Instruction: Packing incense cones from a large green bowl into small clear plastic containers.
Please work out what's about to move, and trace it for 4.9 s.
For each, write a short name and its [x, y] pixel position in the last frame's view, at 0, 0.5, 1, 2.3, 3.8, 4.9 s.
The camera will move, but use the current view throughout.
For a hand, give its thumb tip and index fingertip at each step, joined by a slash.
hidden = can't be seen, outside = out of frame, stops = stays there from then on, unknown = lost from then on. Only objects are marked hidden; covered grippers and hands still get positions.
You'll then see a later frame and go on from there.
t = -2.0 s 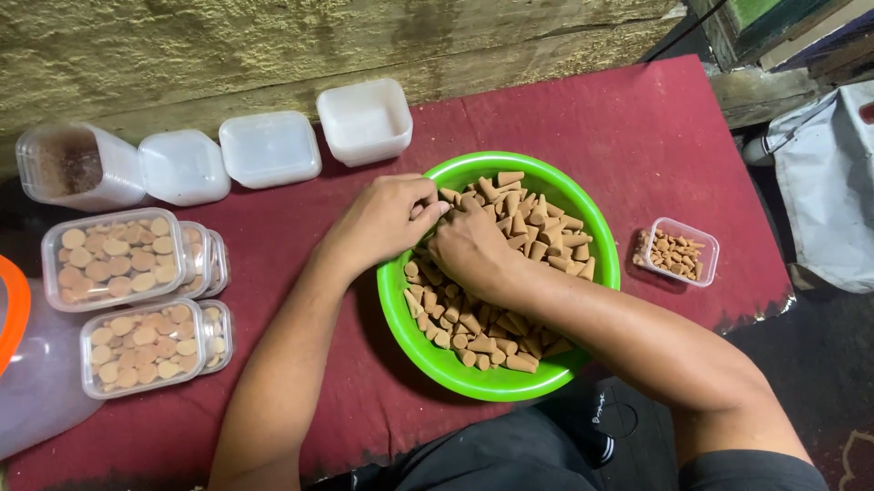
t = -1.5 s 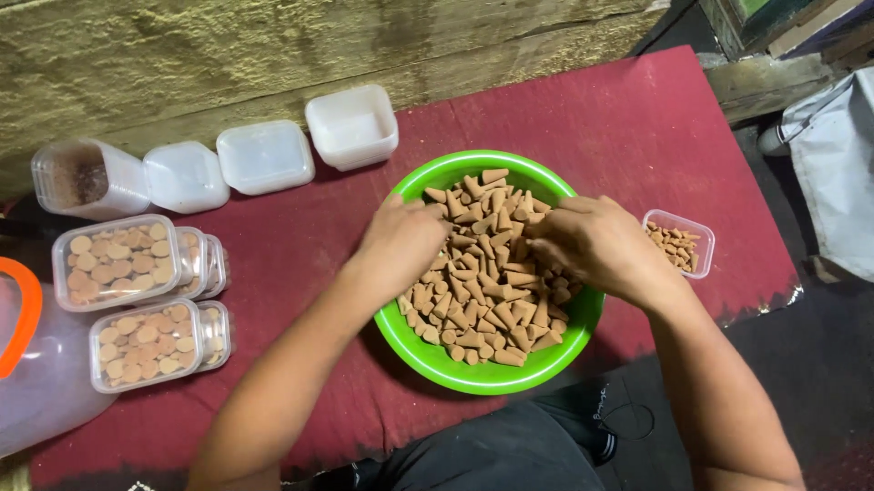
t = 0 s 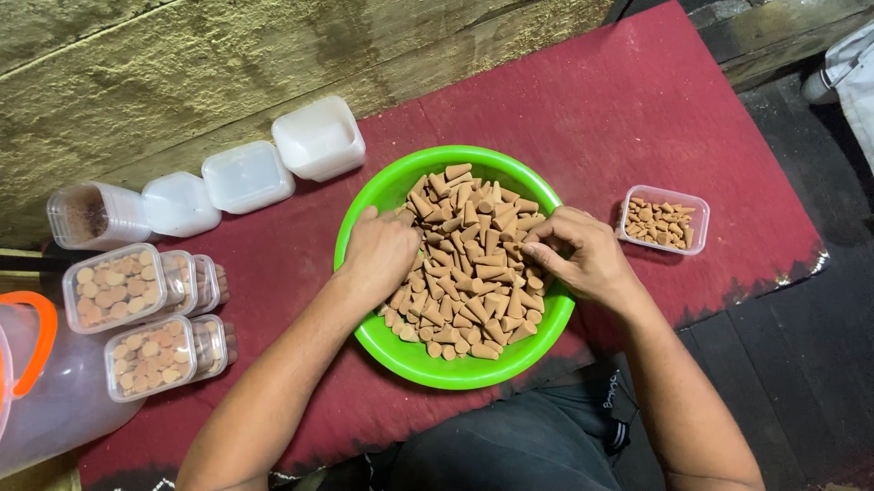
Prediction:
left hand: [409, 242]/[407, 254] [410, 237]/[411, 249] [398, 241]/[398, 239] [615, 187]/[586, 197] [350, 200]/[377, 169] [347, 194]/[370, 185]
right hand: [520, 246]/[524, 243] [524, 247]/[526, 244] [558, 240]/[561, 239] [711, 231]/[704, 253] [435, 264]/[422, 223] [448, 359]/[436, 268]

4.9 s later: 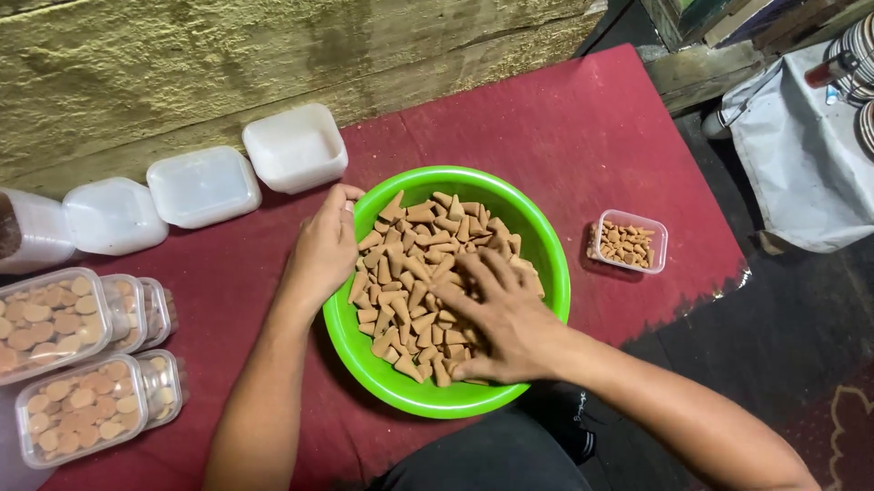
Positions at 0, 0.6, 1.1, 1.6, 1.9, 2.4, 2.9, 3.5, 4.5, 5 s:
large green bowl of incense cones: [447, 292] [444, 292] [446, 290] [448, 292] [448, 295] [517, 168] [518, 159] [523, 156] [534, 150] [534, 150]
left hand: [343, 213]/[366, 203] [343, 210]/[360, 203] [342, 210]/[359, 207] [331, 213]/[351, 203] [315, 304]/[336, 295] [403, 162]/[409, 160] [414, 151]/[422, 162] [421, 168]/[417, 158] [289, 336]/[290, 352] [291, 194]/[248, 132]
right hand: [451, 386]/[433, 291] [457, 300]/[445, 243] [431, 312]/[422, 288] [450, 341]/[432, 300] [558, 292]/[560, 246] [629, 166]/[633, 138] [621, 158]/[627, 138] [624, 160]/[629, 139] [397, 303]/[415, 295] [308, 178]/[317, 175]

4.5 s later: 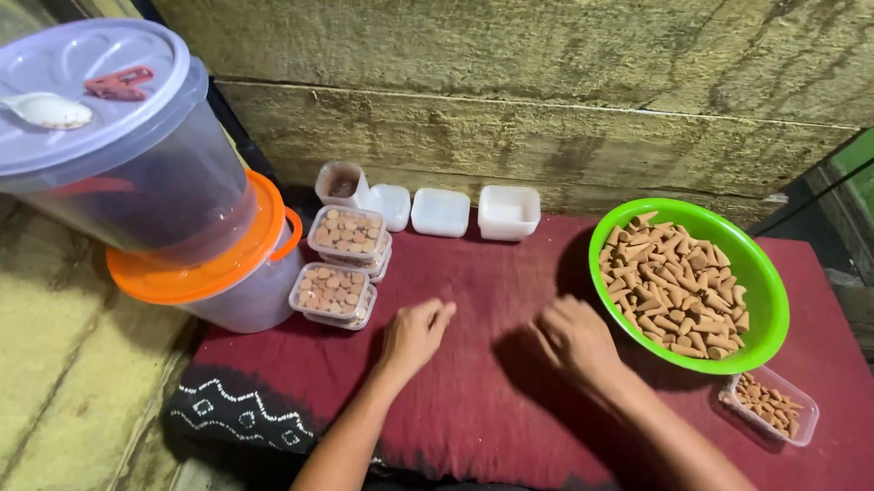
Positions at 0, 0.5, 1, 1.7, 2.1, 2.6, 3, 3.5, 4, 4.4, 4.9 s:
empty clear plastic container: [509, 209] [505, 210] [520, 199] [508, 291] [515, 282] [515, 293] [512, 300] [514, 287] [502, 287] [508, 285] [515, 299]
left hand: [451, 313]/[443, 326] [491, 231]/[488, 187] [499, 237]/[488, 170] [487, 266]/[520, 253] [501, 285]/[514, 249] [490, 275]/[513, 253] [488, 277]/[514, 262] [483, 281]/[500, 254] [467, 273]/[491, 251] [477, 266]/[504, 248] [503, 269]/[536, 271]
right hand: [531, 331]/[547, 332] [504, 229]/[508, 230] [538, 213]/[529, 212] [533, 304]/[519, 296] [534, 312]/[523, 292] [516, 311]/[519, 303] [500, 340]/[502, 330] [520, 319]/[528, 272] [492, 345]/[488, 307] [514, 327]/[503, 298] [554, 306]/[532, 295]

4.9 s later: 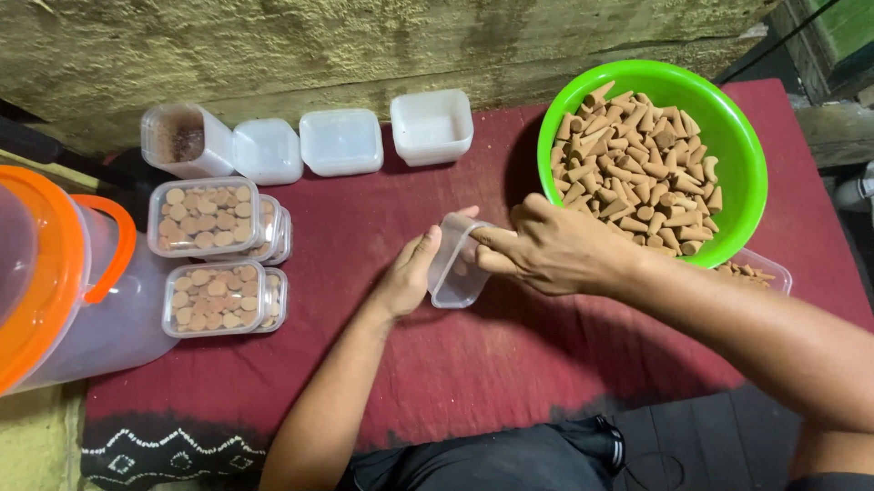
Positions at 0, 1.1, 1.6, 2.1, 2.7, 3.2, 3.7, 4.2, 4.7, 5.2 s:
left hand: [436, 224]/[480, 211] [425, 227]/[458, 203] [418, 222]/[453, 198] [415, 227]/[455, 202] [416, 227]/[458, 205] [403, 225]/[446, 198] [408, 234]/[451, 207] [406, 228]/[449, 201] stops
right hand: [511, 259]/[481, 251] [480, 269]/[459, 244] [479, 295]/[454, 274] [503, 276]/[471, 228] [481, 290]/[467, 236] [467, 327]/[443, 249] [477, 307]/[459, 231] [477, 294]/[456, 222] [467, 312]/[442, 230] [460, 332]/[430, 258]

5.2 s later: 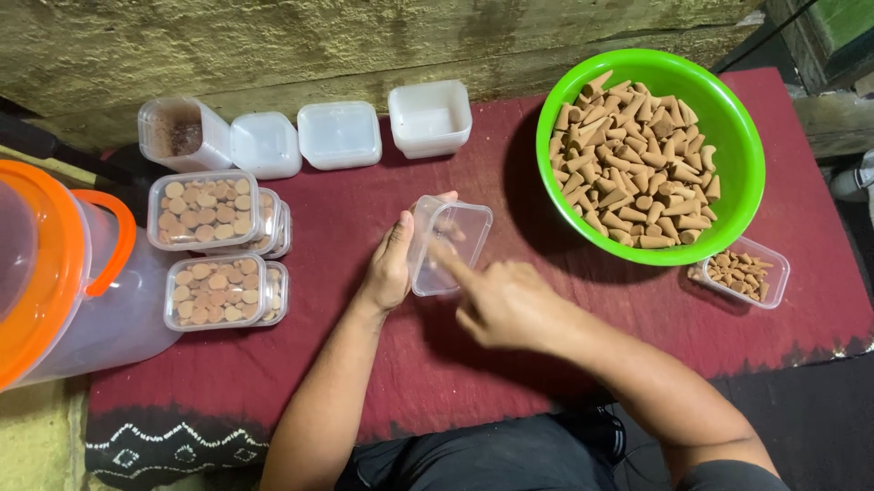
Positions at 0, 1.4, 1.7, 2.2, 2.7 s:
right hand: [460, 323]/[430, 249] [483, 282]/[449, 238] [473, 297]/[438, 252] [456, 316]/[414, 263] [461, 322]/[425, 256]

